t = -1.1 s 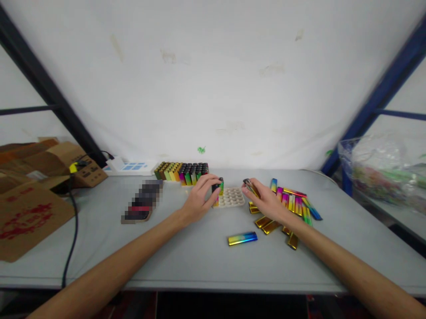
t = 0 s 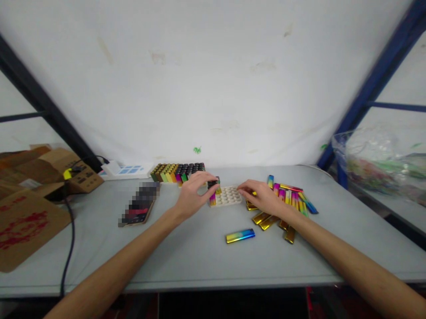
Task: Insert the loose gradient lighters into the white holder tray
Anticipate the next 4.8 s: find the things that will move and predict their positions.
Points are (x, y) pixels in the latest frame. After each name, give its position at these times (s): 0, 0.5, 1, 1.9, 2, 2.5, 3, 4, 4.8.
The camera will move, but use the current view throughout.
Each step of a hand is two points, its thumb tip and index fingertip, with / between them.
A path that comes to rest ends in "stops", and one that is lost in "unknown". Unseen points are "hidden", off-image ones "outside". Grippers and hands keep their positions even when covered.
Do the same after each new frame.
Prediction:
red-gold gradient lighter: (291, 188) (291, 188) (291, 188) (291, 188) (291, 188) (271, 188) (257, 180) (257, 182) (238, 194)
left hand: (218, 186)/(218, 182) (223, 186)/(222, 186) (221, 187)/(221, 184) (220, 195)/(224, 181) (220, 195)/(224, 182) (219, 195)/(224, 182) (219, 195)/(224, 181) (219, 195)/(225, 181) (227, 197)/(227, 190)
right hand: (240, 192)/(237, 193) (238, 198)/(237, 201) (246, 189)/(242, 191) (286, 182)/(289, 179) (286, 185)/(291, 183) (272, 190)/(275, 192) (257, 175)/(257, 179) (248, 181)/(258, 192) (236, 198)/(237, 192)

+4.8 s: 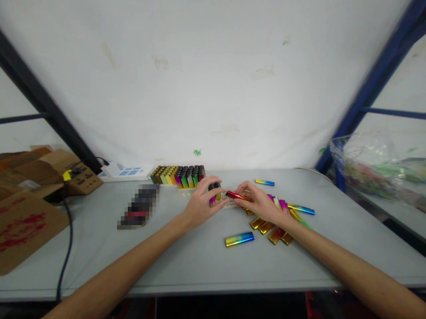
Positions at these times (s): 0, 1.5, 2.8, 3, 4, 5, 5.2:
red-gold gradient lighter: (238, 197) (219, 193) (218, 193) (218, 193) (218, 193) (218, 193) hidden
blue-gold gradient lighter: (265, 183) (265, 183) (264, 175) (260, 173) (261, 181) (241, 199) (240, 198)
left hand: (227, 199)/(227, 192) (220, 193)/(221, 190) (220, 196)/(226, 185) (220, 197)/(226, 186) (220, 195)/(223, 185) (226, 198)/(225, 190) (231, 205)/(231, 195)
right hand: (236, 201)/(237, 195) (245, 189)/(242, 188) (261, 179)/(261, 183) (259, 176)/(258, 171) (251, 180)/(253, 189) (238, 203)/(233, 198) (236, 204)/(232, 199)

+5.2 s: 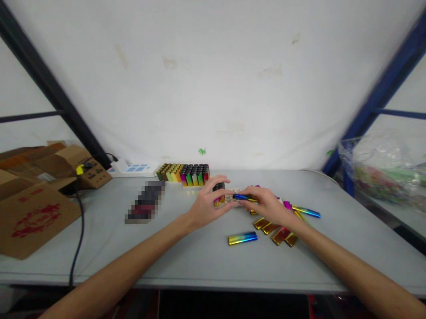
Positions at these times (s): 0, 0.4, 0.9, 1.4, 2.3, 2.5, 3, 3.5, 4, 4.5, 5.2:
blue-gold gradient lighter: (244, 198) (234, 192) (225, 194) (226, 195) (224, 196) (223, 202) stops
silver-gold gradient lighter: (251, 193) (251, 193) (251, 193) (251, 193) (251, 192) (252, 191) (260, 182) (263, 182) (260, 186) (243, 199) (226, 183)
left hand: (234, 204)/(235, 194) (230, 194)/(231, 191) (224, 193)/(227, 190) (224, 194)/(226, 195) (225, 200)/(227, 187) (224, 202)/(226, 190) (224, 203)/(227, 190) (224, 204)/(227, 192) (225, 206)/(228, 191) (231, 203)/(231, 193) (230, 183)/(229, 182)
right hand: (240, 204)/(236, 198) (241, 199)/(236, 191) (246, 192)/(243, 193) (253, 186)/(250, 190) (257, 195)/(254, 193) (259, 194)/(256, 192) (261, 177)/(258, 178) (256, 178)/(264, 191) (249, 186)/(257, 194) (240, 203)/(235, 199) (253, 184)/(250, 184)

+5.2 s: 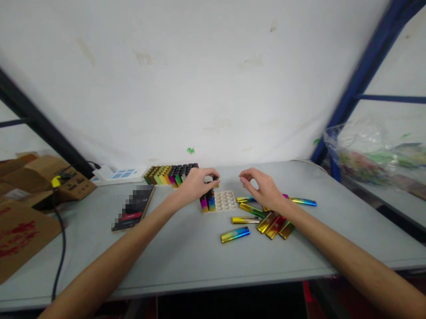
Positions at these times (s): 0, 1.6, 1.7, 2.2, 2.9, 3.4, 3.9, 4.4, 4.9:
blue-gold gradient lighter: (235, 235) (234, 234) (234, 225) (244, 184) (243, 187) (246, 185) (247, 183) (253, 182) (244, 186)
left hand: (220, 181)/(220, 180) (224, 184)/(221, 186) (222, 178)/(221, 181) (208, 175)/(213, 181) (206, 176)/(212, 183) (207, 177)/(212, 185) (207, 177)/(212, 185) (208, 178)/(213, 185) (212, 180)/(213, 182)
right hand: (243, 180)/(240, 179) (233, 244)/(231, 233) (230, 232)/(229, 226) (235, 185)/(239, 192) (235, 188)/(235, 182) (237, 183)/(234, 186) (235, 184)/(236, 191) (243, 181)/(252, 191) (233, 189)/(236, 188)

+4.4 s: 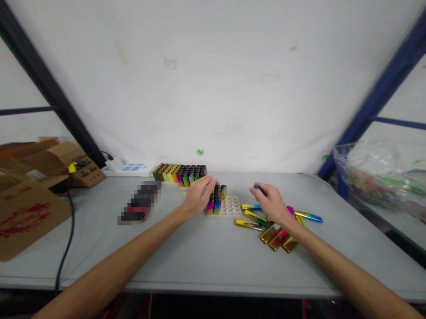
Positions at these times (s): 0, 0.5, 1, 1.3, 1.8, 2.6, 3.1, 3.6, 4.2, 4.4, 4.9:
blue-gold gradient lighter: (260, 190) (251, 193) (239, 198) (222, 190) (224, 196) (224, 194) (224, 193) (224, 193) hidden hidden hidden
blue-gold gradient lighter: (309, 216) (309, 216) (309, 216) (309, 216) (309, 216) (309, 216) (309, 216) (309, 216) (309, 216) (310, 216) (291, 187)
left hand: (216, 181)/(219, 188) (220, 183)/(221, 185) (232, 199)/(234, 195) (227, 191)/(227, 189) (226, 192)/(226, 191) (224, 189)/(224, 188) (223, 187)/(223, 188) (228, 198)/(231, 190) (226, 200)/(229, 193) stops
right hand: (250, 188)/(258, 199) (239, 195)/(242, 194) (235, 204)/(230, 199) (242, 194)/(240, 185) (244, 194)/(241, 186) (244, 194)/(239, 192) (244, 195)/(240, 195) (261, 181)/(257, 180) (295, 205)/(297, 193) (309, 217)/(306, 207) (285, 189)/(285, 188)

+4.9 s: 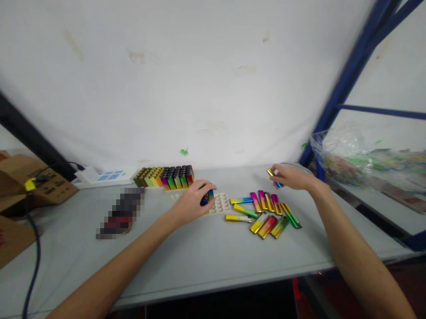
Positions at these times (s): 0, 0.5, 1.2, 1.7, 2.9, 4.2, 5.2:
blue-gold gradient lighter: (274, 178) (245, 184) (245, 186) (241, 185) (211, 191) stops
right hand: (271, 181)/(270, 179) (240, 182)/(243, 185) (234, 184)/(245, 194) (230, 186)/(238, 194) (239, 178)/(236, 179) (252, 192)/(251, 188) (255, 198)/(256, 195)

